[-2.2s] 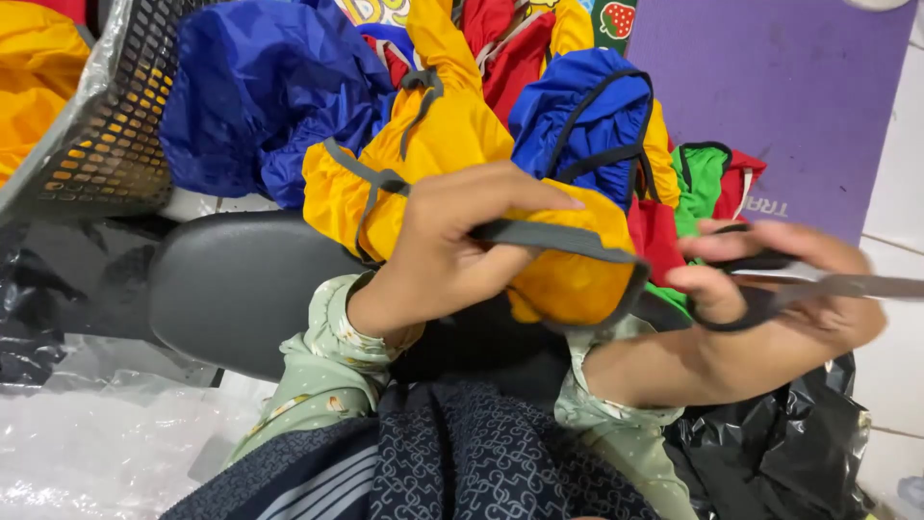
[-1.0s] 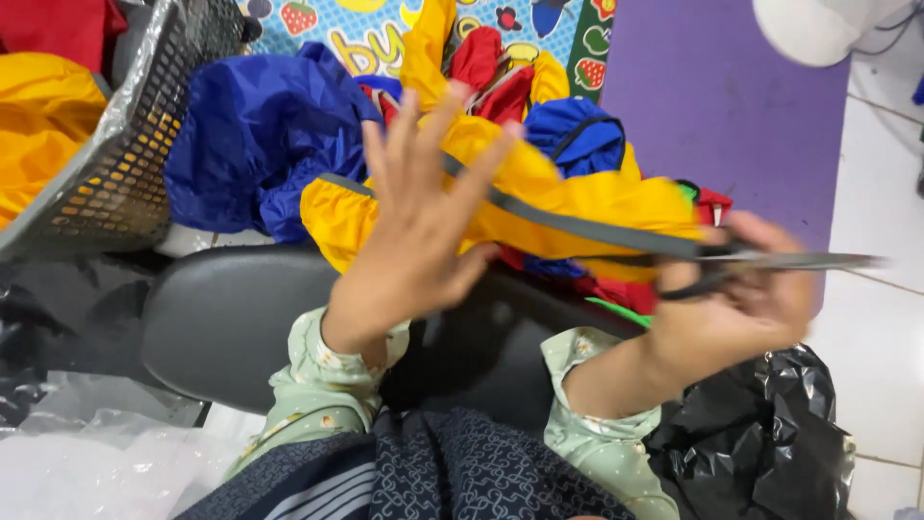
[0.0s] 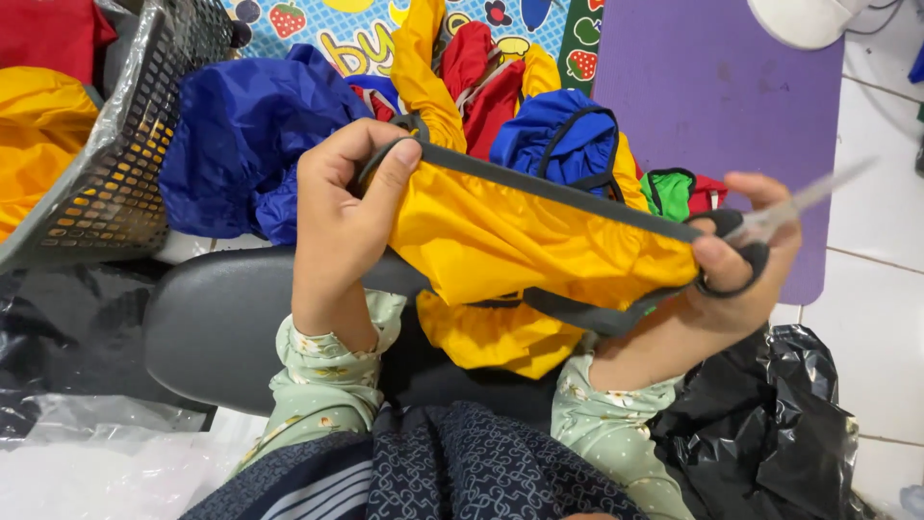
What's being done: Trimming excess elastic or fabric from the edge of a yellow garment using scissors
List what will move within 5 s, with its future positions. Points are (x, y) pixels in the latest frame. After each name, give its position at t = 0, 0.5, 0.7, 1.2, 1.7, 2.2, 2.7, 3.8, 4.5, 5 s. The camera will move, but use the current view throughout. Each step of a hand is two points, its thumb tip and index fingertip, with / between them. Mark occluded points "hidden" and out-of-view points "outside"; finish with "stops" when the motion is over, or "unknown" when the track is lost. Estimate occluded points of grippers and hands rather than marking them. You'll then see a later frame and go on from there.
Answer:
yellow garment with gray elastic trim: (527, 253) (494, 296) (500, 282) (511, 242) (514, 275) (517, 252) (535, 244) (467, 196) (464, 186) (454, 184)
black-handled scissors: (758, 228) (603, 238) (597, 210) (654, 223) (589, 237) (595, 235) (645, 193) (560, 263) (558, 254) (560, 254)
left hand: (412, 141)/(413, 166) (546, 249)/(562, 187) (538, 217)/(519, 209) (485, 168)/(466, 179) (547, 257)/(563, 215) (548, 235)/(530, 211) (526, 223)/(558, 213) (517, 214)/(520, 122) (516, 211)/(491, 112) (525, 220)/(500, 119)
right hand: (697, 235)/(728, 184) (548, 247)/(582, 193) (583, 209)/(595, 162) (592, 249)/(618, 204) (538, 245)/(565, 208) (554, 241)/(575, 198) (583, 172)/(638, 165) (516, 279)/(568, 281) (535, 264)/(569, 259) (559, 258)/(578, 281)

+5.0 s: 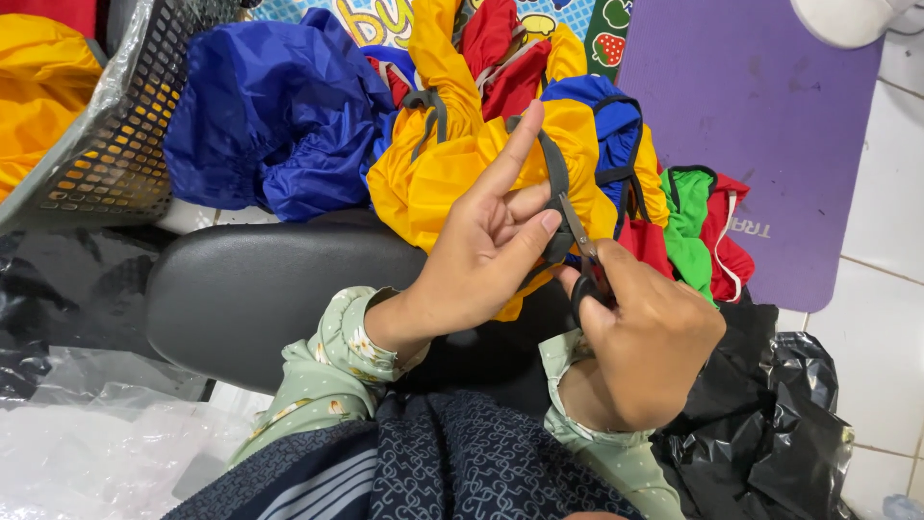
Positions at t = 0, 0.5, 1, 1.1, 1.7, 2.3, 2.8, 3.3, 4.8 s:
yellow garment with gray elastic trim: (484, 173) (495, 176) (482, 175) (488, 177) (503, 204) (500, 195) (508, 195) (495, 217) (468, 225)
black-handled scissors: (585, 253) (591, 256) (592, 253) (607, 248) (608, 255) (592, 256) (594, 251) (627, 266) (577, 267)
left hand: (556, 217)/(538, 107) (553, 213)/(540, 103) (550, 231)/(535, 96) (546, 226)/(538, 95) (547, 221)/(509, 113) (550, 241)/(528, 113) (550, 230)/(526, 111) (564, 307)/(592, 208) (470, 171)/(464, 180)
right hand: (583, 256)/(602, 282) (542, 280)/(602, 263) (563, 254)/(604, 270) (560, 262)/(609, 246) (567, 271)/(625, 237) (560, 269)/(608, 261) (576, 244)/(606, 266) (587, 328)/(568, 257) (539, 294)/(542, 238)

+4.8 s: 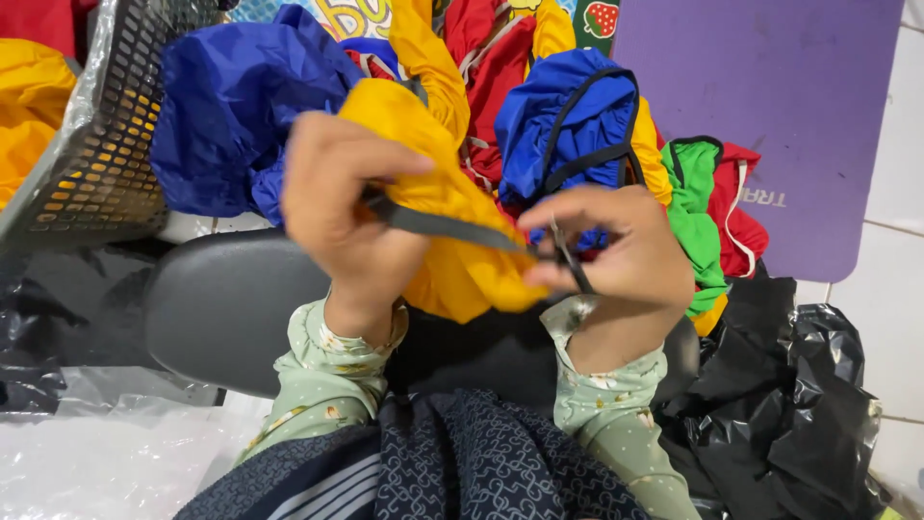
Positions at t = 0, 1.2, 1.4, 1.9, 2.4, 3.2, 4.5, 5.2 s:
yellow garment with gray elastic trim: (440, 217) (464, 187) (556, 167) (547, 198) (503, 238) (554, 254) (515, 266) (486, 208)
black-handled scissors: (563, 253) (581, 149) (828, 218) (772, 163) (613, 223) (756, 168) (664, 199) (603, 249)
left hand: (430, 161)/(424, 170) (407, 177)/(405, 207) (430, 208)/(415, 209) (423, 166)/(460, 116) (505, 217)/(536, 193) (459, 206)/(481, 188) (540, 216)/(570, 204) (508, 206)/(539, 135)
right hand: (526, 282)/(524, 225) (561, 164)/(561, 126) (816, 173)/(840, 188) (721, 171)/(745, 142) (552, 246)/(590, 186) (724, 185)/(721, 163) (583, 196)/(643, 165) (538, 278)/(633, 235)

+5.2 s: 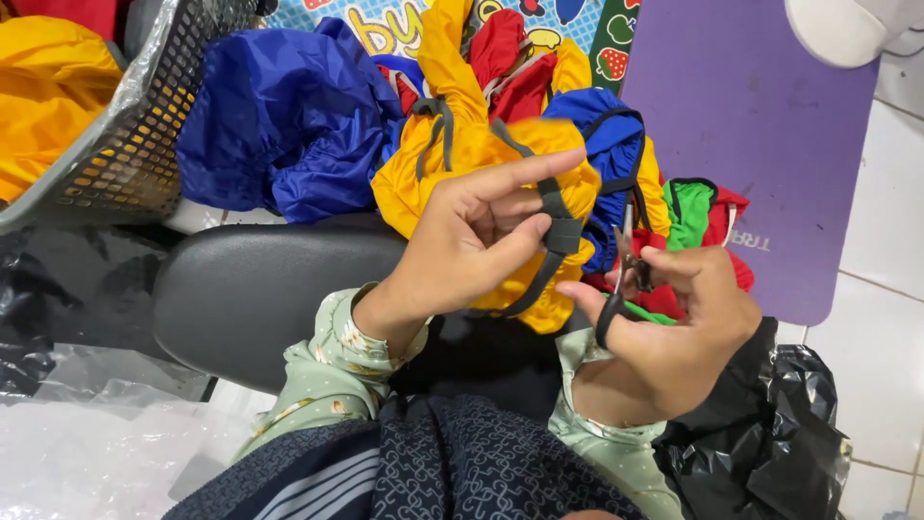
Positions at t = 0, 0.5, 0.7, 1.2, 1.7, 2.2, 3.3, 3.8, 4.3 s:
yellow garment with gray elastic trim: (527, 217) (518, 226) (518, 219) (500, 156) (526, 227) (500, 196) (529, 413) (524, 319) (478, 226)
black-handled scissors: (624, 267) (617, 244) (610, 244) (653, 238) (598, 275) (594, 268) (704, 417) (662, 296) (609, 281)
left hand: (547, 217)/(584, 155) (552, 208)/(575, 163) (551, 213)/(580, 167) (558, 211)/(572, 191) (565, 204)/(579, 165) (544, 205)/(561, 154) (599, 409)/(628, 387) (571, 276)/(588, 225) (561, 246)/(561, 153)
right hand: (559, 290)/(653, 256) (553, 245)/(608, 191) (554, 230)/(614, 201) (588, 245)/(656, 190) (543, 255)/(599, 218) (537, 294)/(626, 258) (617, 415)/(682, 377) (598, 302)/(655, 258) (561, 299)/(633, 269)

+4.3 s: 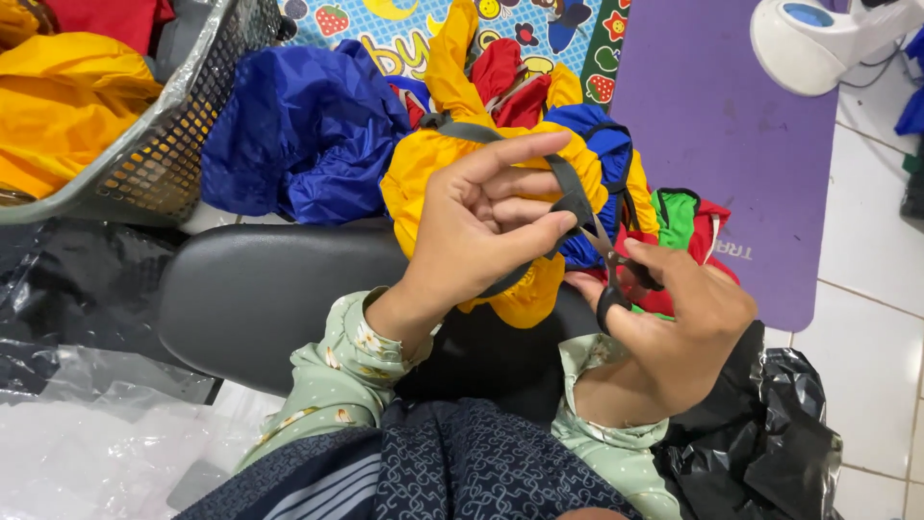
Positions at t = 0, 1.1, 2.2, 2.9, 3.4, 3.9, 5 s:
yellow garment with gray elastic trim: (498, 202) (523, 202) (526, 208) (536, 218) (499, 278) (581, 199) (567, 246)
black-handled scissors: (609, 260) (608, 258) (603, 245) (674, 233) (590, 275) (774, 189) (716, 212)
left hand: (570, 218)/(569, 138) (573, 226)/(565, 128) (574, 217)/(560, 133) (560, 218)/(573, 136) (541, 293)/(574, 266) (437, 156)/(452, 173) (513, 147)/(517, 139)
right hand: (567, 279)/(630, 248) (567, 277)/(626, 244) (557, 251)/(620, 234) (627, 207)/(660, 205) (561, 306)/(551, 284) (748, 179)/(773, 173) (675, 247)/(685, 203)

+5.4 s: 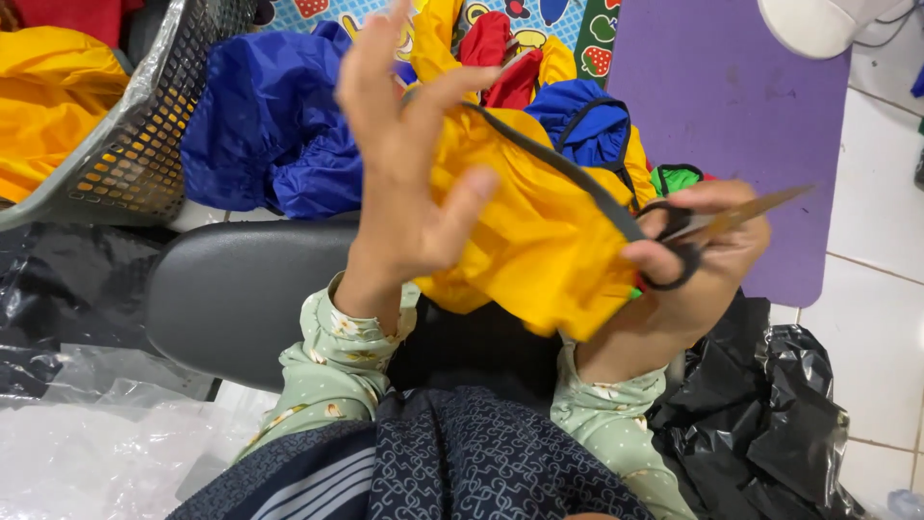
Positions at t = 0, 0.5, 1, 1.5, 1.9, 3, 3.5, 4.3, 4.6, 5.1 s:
yellow garment with gray elastic trim: (527, 224) (508, 197) (573, 160) (580, 193) (555, 194) (537, 234) (537, 246) (540, 257) (562, 194) (452, 152)
black-handled scissors: (700, 234) (612, 203) (808, 197) (676, 201) (599, 236) (647, 226) (670, 248) (670, 226) (707, 271) (596, 239)
left hand: (491, 167)/(492, 77) (514, 168)/(504, 204) (334, 105)/(333, 179) (508, 259)/(550, 166) (524, 196)/(545, 197) (590, 247)/(591, 202) (562, 228)/(578, 225) (583, 235)/(591, 223) (551, 165)/(546, 142) (565, 187)/(558, 157)
right hand: (624, 247)/(681, 201) (585, 202)/(605, 163) (799, 183)/(837, 182) (637, 202)/(674, 164) (550, 246)/(586, 185) (578, 256)/(633, 197) (603, 238)/(653, 208) (610, 197)/(675, 193) (634, 279)/(728, 225) (540, 252)/(615, 230)

